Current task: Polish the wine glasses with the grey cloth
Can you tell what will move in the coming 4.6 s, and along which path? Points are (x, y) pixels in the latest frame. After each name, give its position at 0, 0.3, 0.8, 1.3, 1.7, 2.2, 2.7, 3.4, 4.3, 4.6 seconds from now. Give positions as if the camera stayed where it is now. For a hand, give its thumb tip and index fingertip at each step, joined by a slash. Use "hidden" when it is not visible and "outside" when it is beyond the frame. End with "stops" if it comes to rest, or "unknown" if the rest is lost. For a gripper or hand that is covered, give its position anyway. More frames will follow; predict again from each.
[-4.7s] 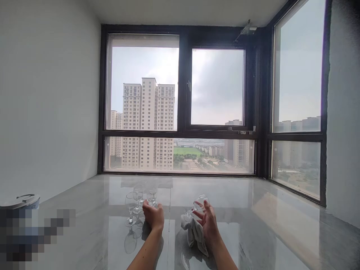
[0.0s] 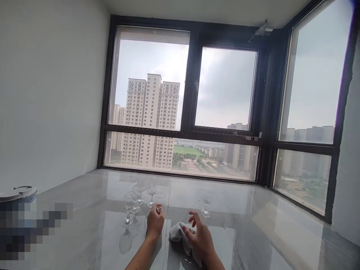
grey cloth: (179, 233) (174, 221) (174, 222) (175, 222) (181, 217) (191, 210) (179, 217) (182, 216) (179, 236) (179, 236)
clear wine glass: (160, 202) (161, 201) (162, 202) (163, 202) (172, 207) (179, 217) (170, 203) (173, 205) (163, 207) (172, 208)
left hand: (161, 209)/(162, 207) (161, 207)/(160, 202) (162, 206)/(161, 201) (164, 207)/(163, 203) (165, 215)/(168, 207) (170, 220)/(176, 216) (170, 209)/(171, 209) (173, 212)/(173, 215) (166, 206)/(167, 205) (176, 217)/(177, 213)
right hand: (188, 226)/(189, 215) (181, 229)/(179, 208) (182, 227)/(180, 206) (182, 229)/(180, 207) (184, 220)/(186, 204) (192, 209)/(199, 203) (183, 220)/(186, 204) (185, 218)/(189, 204) (177, 220)/(183, 205) (179, 218)/(185, 203)

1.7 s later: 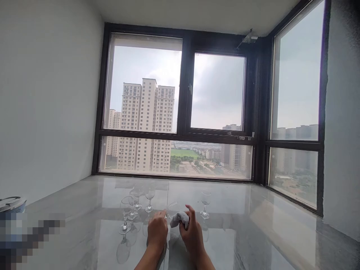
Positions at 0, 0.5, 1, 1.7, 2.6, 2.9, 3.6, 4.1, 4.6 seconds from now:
grey cloth: (179, 220) (189, 211) (177, 219) (181, 218) (177, 237) stops
clear wine glass: (170, 211) (178, 221) (168, 207) (171, 208) (162, 211) (171, 211) (181, 211) (195, 211) (205, 213)
left hand: (163, 219)/(166, 211) (168, 224)/(175, 220) (168, 212)/(170, 212) (172, 215)/(172, 219) (164, 210)/(165, 208) (175, 220)/(176, 217) (176, 227)/(180, 225) (170, 226)/(174, 222) (155, 212)/(153, 204)
right hand: (183, 222)/(185, 206) (191, 211)/(197, 205) (182, 223)/(184, 207) (184, 220)/(187, 206) (176, 223)/(181, 208) (177, 221)/(184, 205) (179, 221)/(187, 203) (195, 212)/(204, 204) (204, 213)/(213, 208)

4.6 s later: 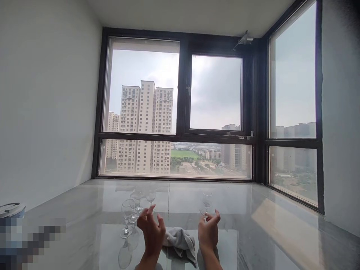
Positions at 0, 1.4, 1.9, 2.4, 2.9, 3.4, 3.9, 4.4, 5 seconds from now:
grey cloth: (180, 241) (180, 241) (173, 235) (178, 225) (179, 221) (187, 216) (180, 222) (182, 222) (189, 217)
clear wine glass: (127, 216) (131, 213) (158, 210) (164, 212) (170, 217) (175, 224) (172, 218) (172, 222) (177, 228)
left hand: (156, 215)/(154, 206) (137, 219)/(121, 218) (152, 219)/(154, 211) (159, 218)/(162, 215) (159, 222)/(162, 213) (164, 227)/(170, 221) (162, 221)/(167, 213) (160, 225)/(165, 219) (163, 226)/(168, 219)
right hand: (205, 214)/(215, 208) (210, 215)/(221, 209) (177, 243)/(176, 223) (183, 235)/(180, 213) (184, 225)/(185, 208) (191, 220)/(194, 208) (184, 225)/(186, 208) (184, 220)/(189, 206) (191, 216)/(199, 206)

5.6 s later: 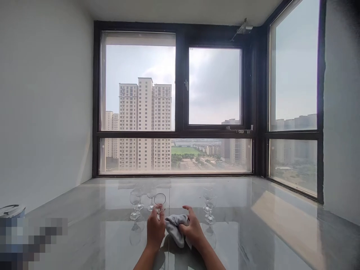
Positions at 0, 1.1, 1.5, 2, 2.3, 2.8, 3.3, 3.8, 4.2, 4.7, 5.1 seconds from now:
grey cloth: (177, 227) (185, 240) (185, 240) (185, 240) (185, 240) (185, 240) (185, 240) (172, 235) (178, 222) (179, 222) (180, 215)
clear wine glass: (160, 203) (189, 204) (206, 208) (213, 212) (213, 211) (214, 210) (214, 216) stops
clear wine glass: (135, 204) (135, 204) (135, 204) (135, 204) (135, 204) (135, 204) (135, 204) (135, 204) (135, 204) (136, 201) (142, 197)
left hand: (161, 209)/(163, 206) (176, 225)/(177, 209) (176, 223)/(176, 213) (176, 223)/(176, 216) (176, 223)/(176, 218) (175, 223)/(175, 218) (158, 208)/(160, 209) (152, 207)/(150, 206) (137, 203)/(123, 204) (137, 207)/(132, 203) (144, 204)/(143, 200)
right hand: (181, 225)/(182, 208) (188, 211)/(197, 198) (204, 209)/(218, 203) (211, 212)/(224, 208) unknown

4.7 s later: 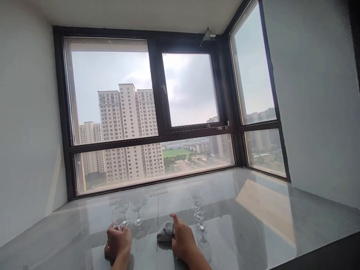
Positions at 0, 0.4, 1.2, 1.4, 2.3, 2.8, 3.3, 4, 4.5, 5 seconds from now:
grey cloth: (165, 232) (167, 224) (168, 218) (172, 215) (163, 233) (161, 255) stops
clear wine glass: (119, 219) (124, 213) (163, 224) (164, 224) (151, 214) (151, 220) (167, 216) (169, 213) (171, 209) (181, 202)
left hand: (122, 226)/(115, 222) (128, 220)/(127, 216) (152, 230)/(162, 223) (152, 227)/(160, 220) (154, 220)/(154, 224) (163, 224)/(163, 226) (168, 230)/(169, 231) (167, 236)/(172, 230) (144, 224)/(146, 219) (150, 224)/(144, 217)
right hand: (179, 240)/(170, 216) (180, 234)/(174, 211) (180, 224)/(177, 209) (182, 222)/(181, 208) (172, 235)/(172, 215) (171, 227)/(172, 212) (171, 232)/(169, 217) (175, 228)/(172, 223) (171, 231)/(170, 222) (174, 224)/(177, 212)

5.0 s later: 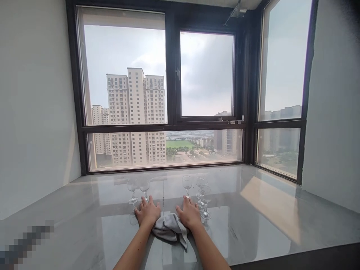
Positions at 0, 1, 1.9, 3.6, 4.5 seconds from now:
grey cloth: (170, 229) (170, 229) (176, 202) hidden (175, 227)
clear wine glass: (145, 189) (152, 192) (170, 198) (172, 201) (181, 195)
left hand: (156, 203)/(150, 197) (154, 202)/(157, 204) (161, 203)/(165, 201) (175, 206)/(170, 211) (153, 195)/(156, 191)

